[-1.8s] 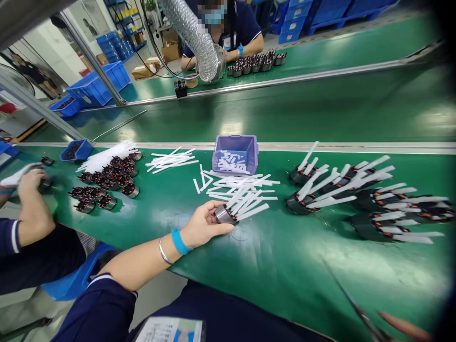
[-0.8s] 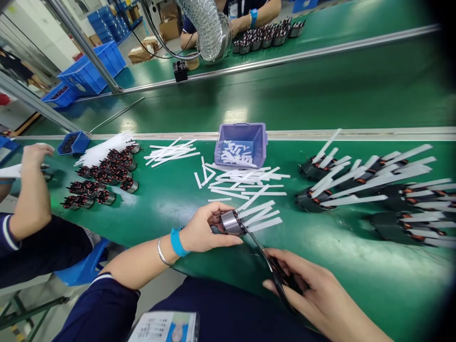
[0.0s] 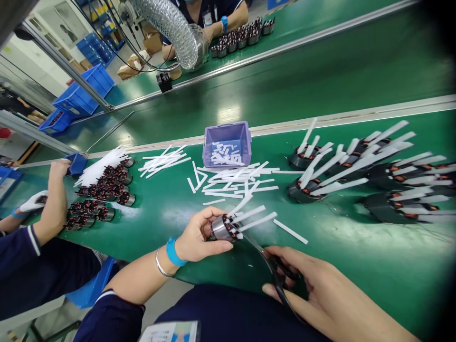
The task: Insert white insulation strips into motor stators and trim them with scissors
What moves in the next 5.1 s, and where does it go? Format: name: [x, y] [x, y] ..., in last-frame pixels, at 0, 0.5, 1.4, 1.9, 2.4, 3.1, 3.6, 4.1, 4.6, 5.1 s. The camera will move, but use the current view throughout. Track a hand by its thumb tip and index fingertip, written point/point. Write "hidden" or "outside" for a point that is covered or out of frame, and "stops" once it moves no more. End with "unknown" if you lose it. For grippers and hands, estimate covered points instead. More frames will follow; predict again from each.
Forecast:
black-handled scissors: [272, 267] [268, 263] hidden hidden hidden [264, 217] [245, 205] [297, 250] [290, 277] [286, 275]
motor stator with white strips: [224, 228] [226, 229] [330, 239] [409, 262] stops
motor stator with white strips: [304, 191] [304, 191] [304, 191] [304, 191] [287, 202] [223, 228] [221, 224] [218, 217] [221, 231] [222, 235]
left hand: [231, 249]/[227, 217] [233, 247]/[228, 223] [348, 270]/[343, 235] [323, 197]/[303, 178] [322, 219]/[293, 192] [232, 218]/[233, 218] [242, 247]/[234, 221] [235, 227]/[226, 213] [239, 258]/[232, 234] [237, 262]/[234, 236]

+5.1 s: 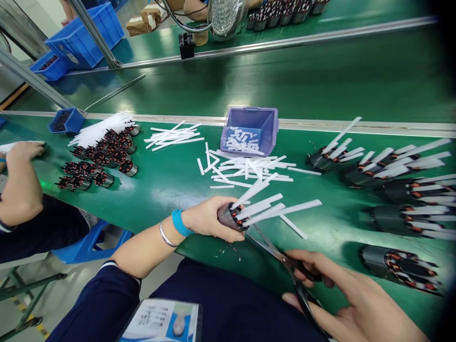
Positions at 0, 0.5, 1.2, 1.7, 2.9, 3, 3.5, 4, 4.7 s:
black-handled scissors: [286, 261] [275, 264] [272, 256] [281, 265] outside outside outside [353, 269] [255, 184]
motor stator with white strips: [233, 217] [235, 221] [232, 217] [229, 213] [284, 225] [320, 239] [378, 257] stops
motor stator with white strips: [399, 219] [399, 219] [399, 219] [399, 219] [399, 219] [399, 219] [402, 214] [256, 182] [214, 150]
left hand: [247, 244]/[243, 220] [248, 247]/[245, 227] [241, 237]/[236, 221] [244, 232]/[237, 212] [302, 250]/[295, 227] [337, 263]/[330, 239] [415, 240]/[399, 202] [289, 197]/[265, 182] [231, 163]/[226, 149]
right hand: [287, 291]/[286, 258] [268, 275]/[261, 252] [264, 268]/[256, 249] [276, 282]/[269, 259] unknown

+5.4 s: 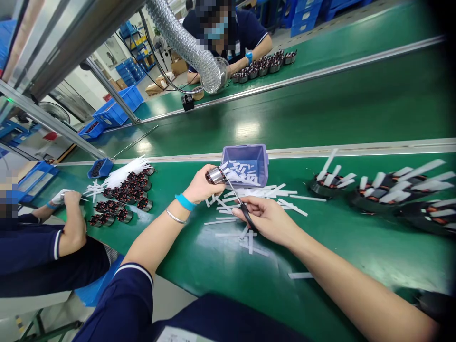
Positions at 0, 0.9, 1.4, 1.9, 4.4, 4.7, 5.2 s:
black-handled scissors: [241, 202] [249, 210] [242, 197] [252, 198] outside [438, 322] [420, 311]
motor stator with white strips: [215, 176] [217, 170] [221, 169] [221, 169] [396, 287] stops
motor stator with white strips: [326, 186] [326, 186] [326, 186] [326, 186] [326, 186] [327, 180] [267, 217]
left hand: [227, 188]/[220, 174] [230, 177]/[224, 169] [231, 177]/[226, 168] [226, 169]/[225, 166] [307, 155]/[301, 149] [361, 191]/[331, 182] [301, 226]/[285, 214]
right hand: [229, 214]/[232, 209] [237, 223]/[244, 224] [230, 202]/[235, 209] [237, 200]/[240, 205] [416, 320]/[414, 272] [377, 324]/[382, 284] [377, 320]/[374, 275]

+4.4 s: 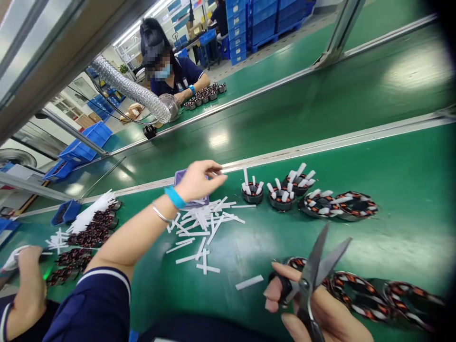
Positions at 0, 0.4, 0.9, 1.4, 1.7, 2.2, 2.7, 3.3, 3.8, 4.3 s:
black-handled scissors: [309, 283] [297, 303] [289, 296] [226, 311] [212, 311] [209, 312] [227, 304] [219, 283] [193, 221] [196, 229]
motor stator with white strips: [252, 193] [252, 190] [202, 237] [191, 257] [189, 255] [191, 253] [177, 253] [190, 254] [177, 197] [176, 189]
left hand: [224, 177]/[223, 170] [271, 196]/[255, 191] [212, 244]/[215, 231] [201, 272]/[187, 254] [195, 265]/[176, 253] [192, 266]/[179, 252] [173, 271]/[178, 253] [186, 284]/[186, 254] [176, 216]/[177, 207] [174, 208]/[175, 196]
right hand: [280, 306]/[274, 265] [271, 317]/[268, 280] [267, 314]/[270, 272] outside/[223, 313] [204, 333]/[212, 310] [197, 323]/[209, 308] [218, 337]/[224, 296] [212, 305]/[214, 283] [181, 237]/[196, 232] [182, 238]/[195, 238]

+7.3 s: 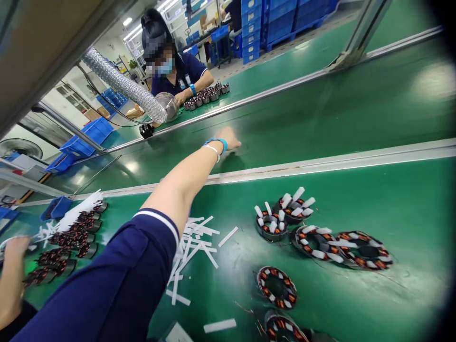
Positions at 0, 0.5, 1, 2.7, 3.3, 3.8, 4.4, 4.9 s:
black-handled scissors: hidden hidden hidden [211, 316] [184, 281] [183, 282] [172, 251] [169, 248]
motor stator with white strips: [271, 227] [271, 227] [271, 227] [153, 253] [144, 239] [143, 237] [150, 219] [156, 208]

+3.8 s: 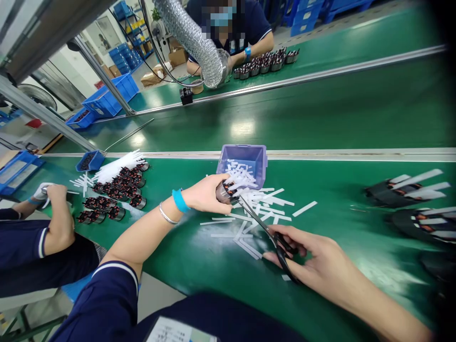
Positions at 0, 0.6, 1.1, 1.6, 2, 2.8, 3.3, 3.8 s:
black-handled scissors: [272, 238] [249, 211] [252, 207] [245, 202] [242, 197] [240, 205] [239, 203] outside
motor stator with white strips: [227, 193] [227, 177] [225, 169] [225, 168] [225, 166] [218, 170] [216, 171] [291, 224]
left hand: [229, 208]/[227, 194] [224, 191]/[226, 180] [222, 179]/[224, 166] [219, 173]/[220, 162] [221, 168]/[221, 163] [219, 184]/[218, 175] [218, 185]/[215, 175] [304, 253]/[301, 224]
right hand: [267, 250]/[264, 233] [240, 222]/[240, 214] [239, 215]/[240, 210] [230, 207]/[232, 210] [229, 200]/[231, 205] [227, 212]/[234, 218] [226, 205]/[233, 213] outside/[426, 300]

